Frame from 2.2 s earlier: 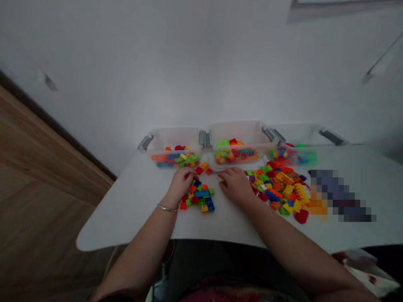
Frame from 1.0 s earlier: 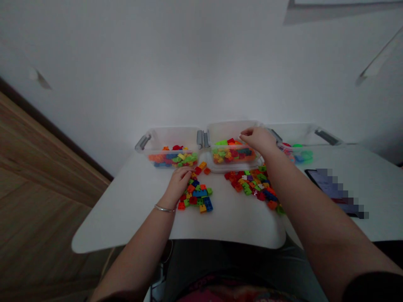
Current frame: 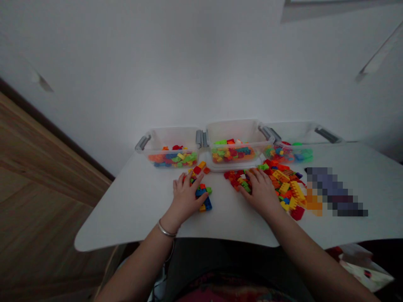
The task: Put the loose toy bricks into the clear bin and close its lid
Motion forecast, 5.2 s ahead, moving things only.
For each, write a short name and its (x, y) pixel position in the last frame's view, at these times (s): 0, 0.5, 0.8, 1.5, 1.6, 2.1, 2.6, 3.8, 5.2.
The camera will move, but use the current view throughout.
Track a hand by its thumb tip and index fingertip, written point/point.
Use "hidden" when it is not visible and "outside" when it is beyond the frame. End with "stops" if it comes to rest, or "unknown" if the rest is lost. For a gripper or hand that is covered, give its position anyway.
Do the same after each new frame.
heap of multicolored toy bricks: (201, 195) (224, 182) (230, 185) (225, 188) stops
left hand: (205, 193)/(202, 175) (221, 190)/(219, 176) (225, 185)/(224, 173) (213, 180)/(217, 177) (213, 180)/(217, 178) (214, 181)/(218, 179) (221, 187)/(225, 186) (222, 186)/(226, 184) (222, 184)/(221, 182)
right hand: (240, 185)/(246, 172) (234, 185)/(237, 171) (240, 179)/(241, 168) (241, 202)/(239, 180) (239, 201)/(237, 179) (252, 181)/(251, 179) (248, 179)/(247, 178) (243, 175)/(243, 175) (234, 185)/(233, 178)

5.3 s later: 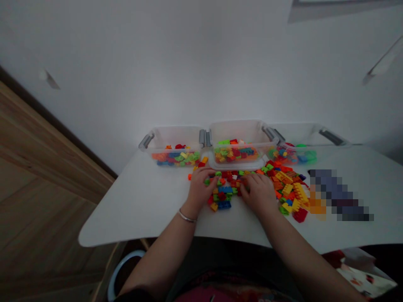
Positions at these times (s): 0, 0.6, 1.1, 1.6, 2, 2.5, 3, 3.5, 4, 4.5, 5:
small green brick: (218, 174) (170, 133) (188, 143) hidden hidden hidden hidden hidden hidden hidden hidden
left hand: (216, 176)/(216, 174) (170, 136)/(168, 135) (186, 143)/(183, 145) (181, 138)/(182, 133) (205, 160)/(208, 158) (229, 187)/(229, 186) (233, 191)/(236, 182) (231, 192)/(234, 185) (232, 193)/(236, 183) (230, 192)/(233, 184) (229, 186)/(231, 179)

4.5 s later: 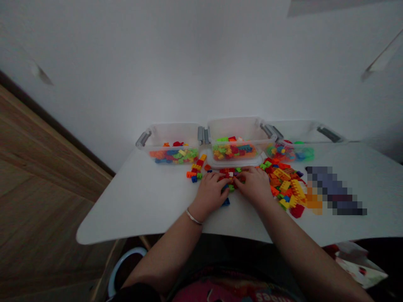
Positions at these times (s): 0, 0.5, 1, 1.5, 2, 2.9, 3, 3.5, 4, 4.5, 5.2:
red-orange brick: hidden hidden hidden hidden hidden hidden hidden hidden hidden (265, 183) (260, 170)
left hand: (228, 189)/(231, 181) (227, 183)/(229, 176) (222, 179)/(223, 177) (162, 135)/(159, 134) (172, 139)/(169, 139) (209, 173)/(214, 170) (211, 176)/(215, 172) (211, 174)/(214, 170) (207, 172)/(208, 166) (209, 173)/(207, 162) (207, 172)/(208, 163)
right hand: (236, 178)/(237, 177) (235, 180)/(234, 179) (236, 185)/(235, 179) (237, 186)/(233, 182) (236, 186)/(233, 184) (248, 178)/(254, 167) (247, 178)/(253, 168) (242, 177)/(242, 168) (252, 182)/(250, 177) (262, 184)/(256, 175) (261, 175)/(261, 167)

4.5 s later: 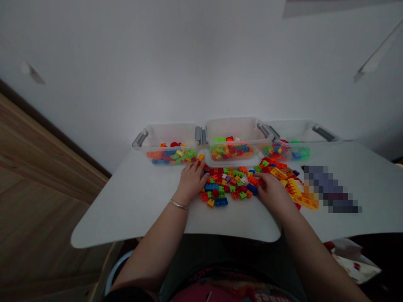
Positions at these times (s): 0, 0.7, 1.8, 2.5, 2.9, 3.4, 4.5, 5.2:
red-orange brick: (262, 183) (258, 170) hidden hidden hidden hidden hidden hidden
small blue brick: hidden hidden (253, 172) hidden hidden (253, 177) (274, 139) hidden
left hand: (207, 174)/(205, 163) (205, 172)/(205, 163) (206, 175)/(205, 167) (206, 175)/(206, 168) (205, 173)/(205, 162) (204, 171)/(202, 164) (201, 170)/(202, 164) (197, 169)/(200, 166)
right hand: (259, 184)/(254, 175) (258, 175)/(258, 167) (249, 131)/(249, 129) (254, 176)/(248, 171) (256, 178)/(249, 169) (253, 179)/(249, 174) (270, 143)/(273, 134) (247, 133)/(247, 131)

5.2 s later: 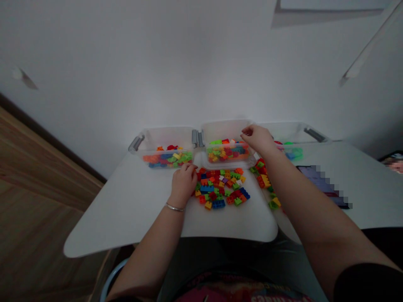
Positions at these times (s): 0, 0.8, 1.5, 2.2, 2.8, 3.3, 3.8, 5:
long yellow brick: hidden (198, 168) (210, 179) (228, 162) (249, 133) hidden hidden hidden
heap of multicolored toy bricks: (222, 188) (212, 189) (219, 189) stops
left hand: (194, 172)/(197, 169) (197, 170)/(196, 165) (210, 180)/(206, 177) (198, 174)/(198, 171) stops
right hand: (242, 136)/(242, 134) (220, 180)/(215, 172) (214, 185)/(212, 178) (230, 169)/(232, 163) (251, 136)/(253, 131) (252, 136)/(252, 132) (250, 164)/(246, 161) (239, 175)/(240, 172)

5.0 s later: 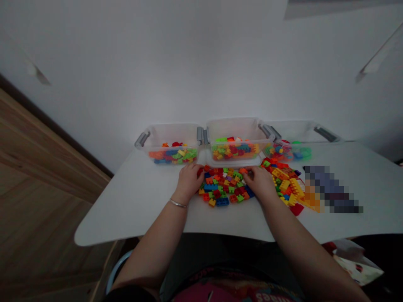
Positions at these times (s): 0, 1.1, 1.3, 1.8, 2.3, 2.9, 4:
bright orange brick: (244, 171) (278, 134) (260, 125) (255, 146) (255, 146) hidden hidden
right hand: (244, 173)/(245, 170) (276, 136)/(283, 133) (261, 129)/(263, 125) (258, 133)/(258, 129) (266, 147)/(265, 141) (245, 173)/(241, 172) (248, 173)/(243, 170)

